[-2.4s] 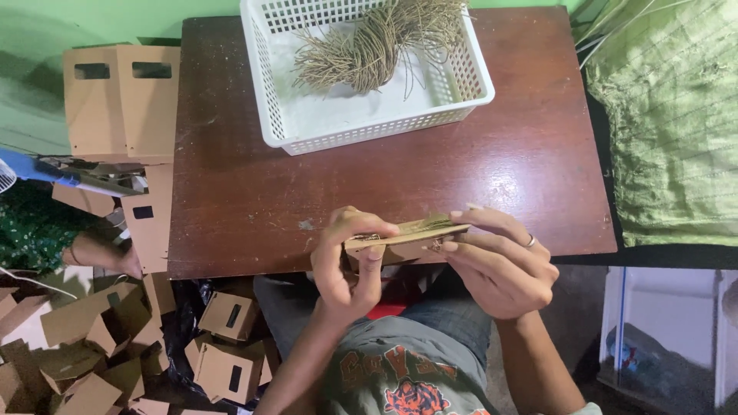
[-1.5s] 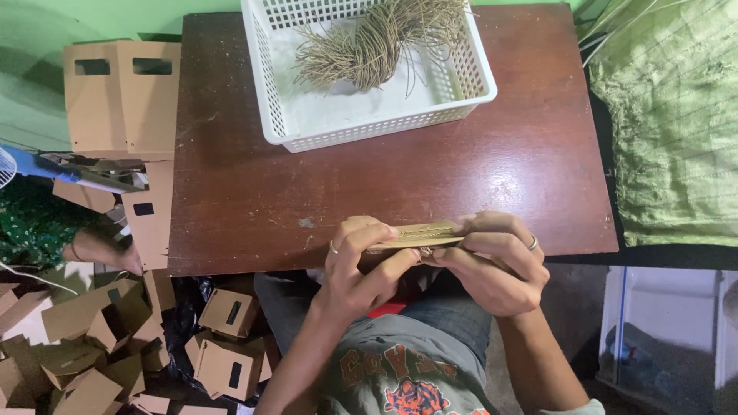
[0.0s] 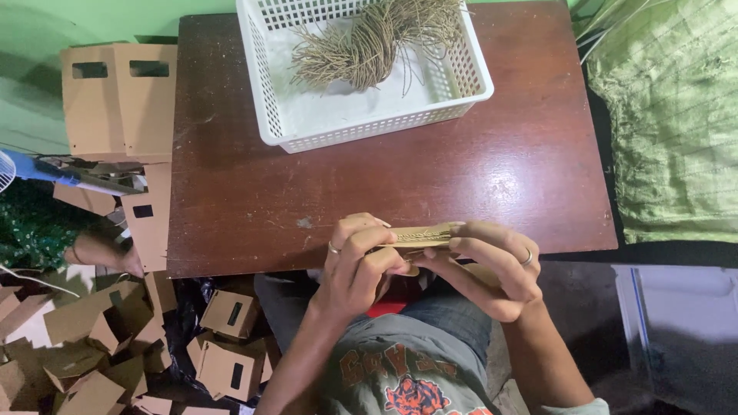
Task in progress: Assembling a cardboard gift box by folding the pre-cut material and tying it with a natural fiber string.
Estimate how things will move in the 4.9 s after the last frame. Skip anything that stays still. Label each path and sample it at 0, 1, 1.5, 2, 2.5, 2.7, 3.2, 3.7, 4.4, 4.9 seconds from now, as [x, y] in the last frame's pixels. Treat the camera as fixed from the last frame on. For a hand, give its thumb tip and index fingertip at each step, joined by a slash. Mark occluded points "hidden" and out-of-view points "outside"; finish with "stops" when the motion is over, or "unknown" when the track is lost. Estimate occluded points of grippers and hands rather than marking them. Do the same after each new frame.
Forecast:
left hand: [411, 261]/[401, 255] [409, 259]/[400, 253] [406, 251]/[400, 247] [404, 255]/[402, 248] [395, 248]/[403, 252] [417, 250]/[404, 239] [423, 247]/[421, 252] [433, 260]/[431, 264] [436, 256]/[430, 264] [439, 266]/[428, 267]
right hand: [424, 237]/[428, 256] [426, 240]/[433, 265] [439, 263]/[444, 261] [418, 257]/[446, 263] [437, 241]/[440, 258] [431, 244]/[440, 259] [435, 274]/[439, 270] [433, 273]/[437, 270] [438, 282]/[436, 277] [449, 273]/[453, 267]

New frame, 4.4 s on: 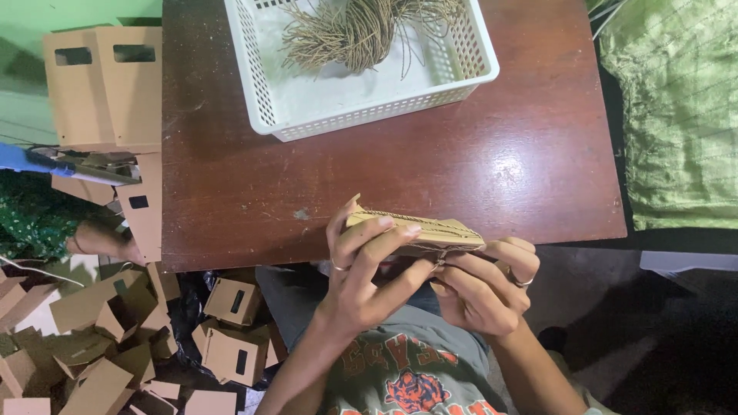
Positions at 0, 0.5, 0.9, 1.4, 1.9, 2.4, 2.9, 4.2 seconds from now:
left hand: [436, 255]/[429, 263] [439, 266]/[427, 266] [435, 262]/[425, 265] [436, 258]/[428, 265] [426, 258]/[433, 270] [418, 259]/[431, 272] [415, 263]/[430, 276] [424, 270]/[436, 283]
right hand: [439, 283]/[436, 275] [450, 272]/[455, 265] [451, 273]/[452, 265] [459, 268]/[453, 264] [471, 261]/[456, 265] [467, 266]/[453, 265] [466, 268]/[456, 264] [465, 276]/[457, 275]

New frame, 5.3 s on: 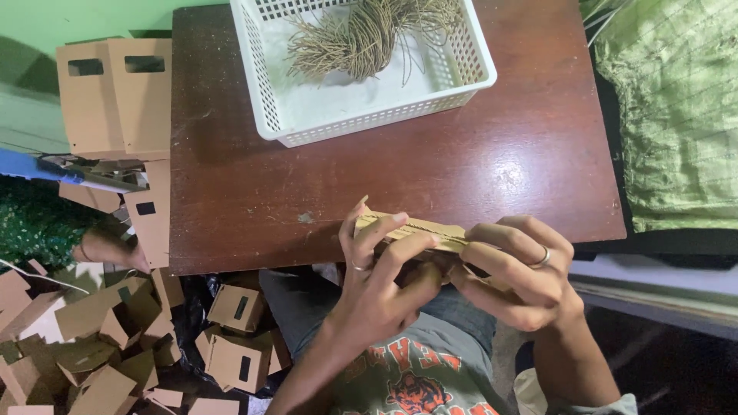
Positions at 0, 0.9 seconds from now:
left hand: [425, 261]/[427, 279] [376, 228]/[382, 223]
right hand: [459, 260]/[461, 273] [456, 279]/[448, 226]

